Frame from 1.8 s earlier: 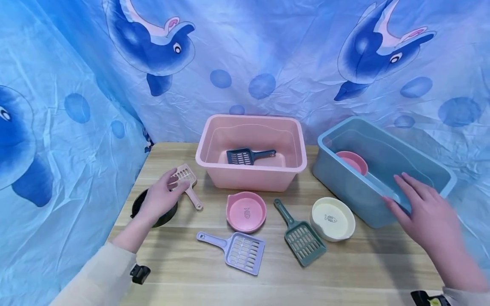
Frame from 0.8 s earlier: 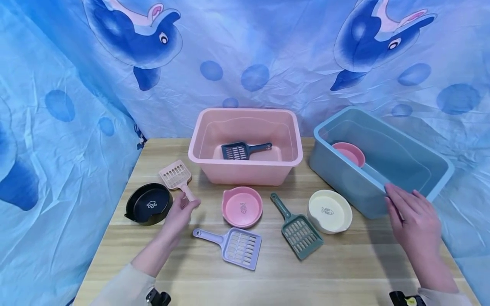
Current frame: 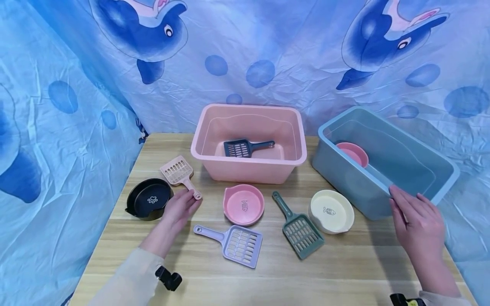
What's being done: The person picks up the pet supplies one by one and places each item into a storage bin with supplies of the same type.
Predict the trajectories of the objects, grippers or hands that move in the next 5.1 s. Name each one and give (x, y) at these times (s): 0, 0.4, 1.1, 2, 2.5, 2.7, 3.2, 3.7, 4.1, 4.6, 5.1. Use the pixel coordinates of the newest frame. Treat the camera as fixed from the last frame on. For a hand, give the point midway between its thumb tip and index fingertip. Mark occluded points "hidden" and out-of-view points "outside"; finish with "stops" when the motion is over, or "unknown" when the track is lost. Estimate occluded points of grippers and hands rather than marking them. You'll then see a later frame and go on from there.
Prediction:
light pink litter scoop: (181, 176) (181, 175) (178, 172) (210, 113) (248, 125) (249, 140) (250, 150) (260, 157) stops
left hand: (186, 192) (190, 190) (189, 189) (187, 142) (217, 141) (221, 146) (225, 143) (222, 135) (191, 149) (175, 187) (181, 211)

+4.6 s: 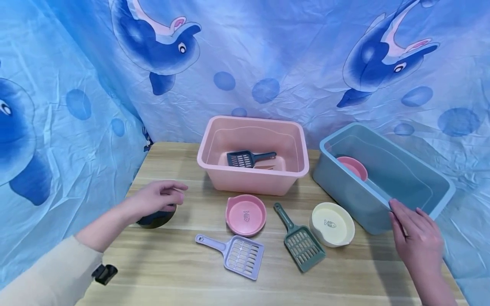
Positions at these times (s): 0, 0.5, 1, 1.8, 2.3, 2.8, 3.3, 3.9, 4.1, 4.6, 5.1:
lavender litter scoop: (235, 253) (235, 253) (235, 253) (236, 253) (230, 231) (245, 170) (257, 138) (261, 149) (259, 152) (259, 158) (259, 158)
left hand: (181, 195) (185, 218) (194, 233) (203, 232) (191, 205) (201, 144) (226, 117) (236, 130) (235, 129) (232, 124) (230, 147)

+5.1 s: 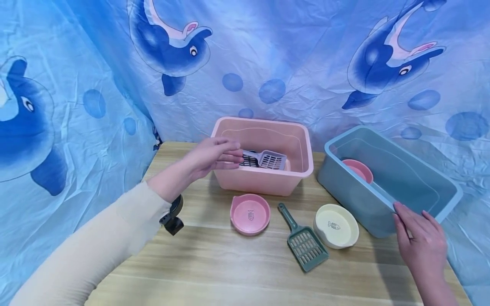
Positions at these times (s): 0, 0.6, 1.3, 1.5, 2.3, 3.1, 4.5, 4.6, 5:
green litter scoop: (304, 241) (304, 241) (304, 241) (303, 239) (304, 240) (303, 237) (273, 143) (272, 142) (267, 153)
left hand: (235, 145) (263, 195) (281, 210) (284, 211) (288, 209) (296, 205) (255, 115) (253, 116) (255, 128)

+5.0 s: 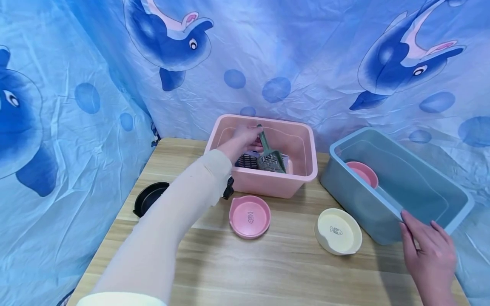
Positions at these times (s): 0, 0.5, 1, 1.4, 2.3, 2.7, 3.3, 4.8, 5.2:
green litter scoop: (269, 156) (261, 161) stops
left hand: (257, 128) (250, 127) (224, 128) (211, 132) (158, 159) (150, 173) (136, 190) (157, 171) (158, 181)

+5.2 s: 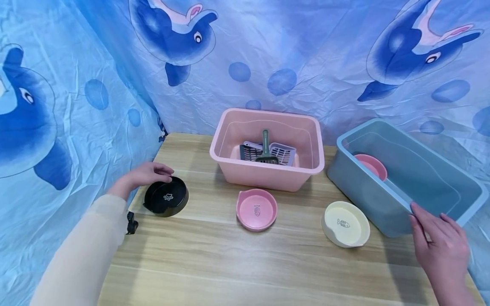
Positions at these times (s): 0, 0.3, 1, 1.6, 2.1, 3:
black pet bowl: (167, 196) (167, 196) (167, 196) (170, 203) (172, 194) (197, 157)
left hand: (165, 176) (166, 179) (166, 182) (161, 189) (162, 176) (189, 132)

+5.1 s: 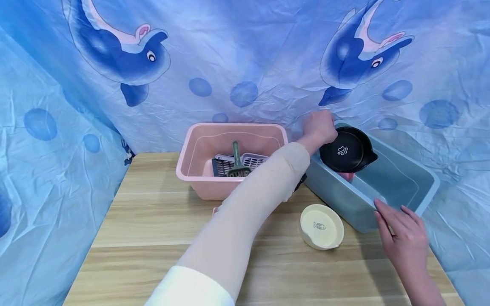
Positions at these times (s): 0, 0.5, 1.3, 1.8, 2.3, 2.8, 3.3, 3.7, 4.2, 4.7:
black pet bowl: (345, 150) (348, 164) (351, 176) (363, 193) (363, 193) (363, 193) (363, 193) (363, 193) (363, 193) hidden
left hand: (328, 130) (336, 143) (341, 155) (344, 160) (343, 145) (264, 136) (202, 156) (194, 174) (197, 177) (197, 178)
right hand: (374, 208) (374, 209) (375, 208) (374, 209) (374, 210) (374, 210) (374, 210) (374, 211) (373, 212) (334, 198)

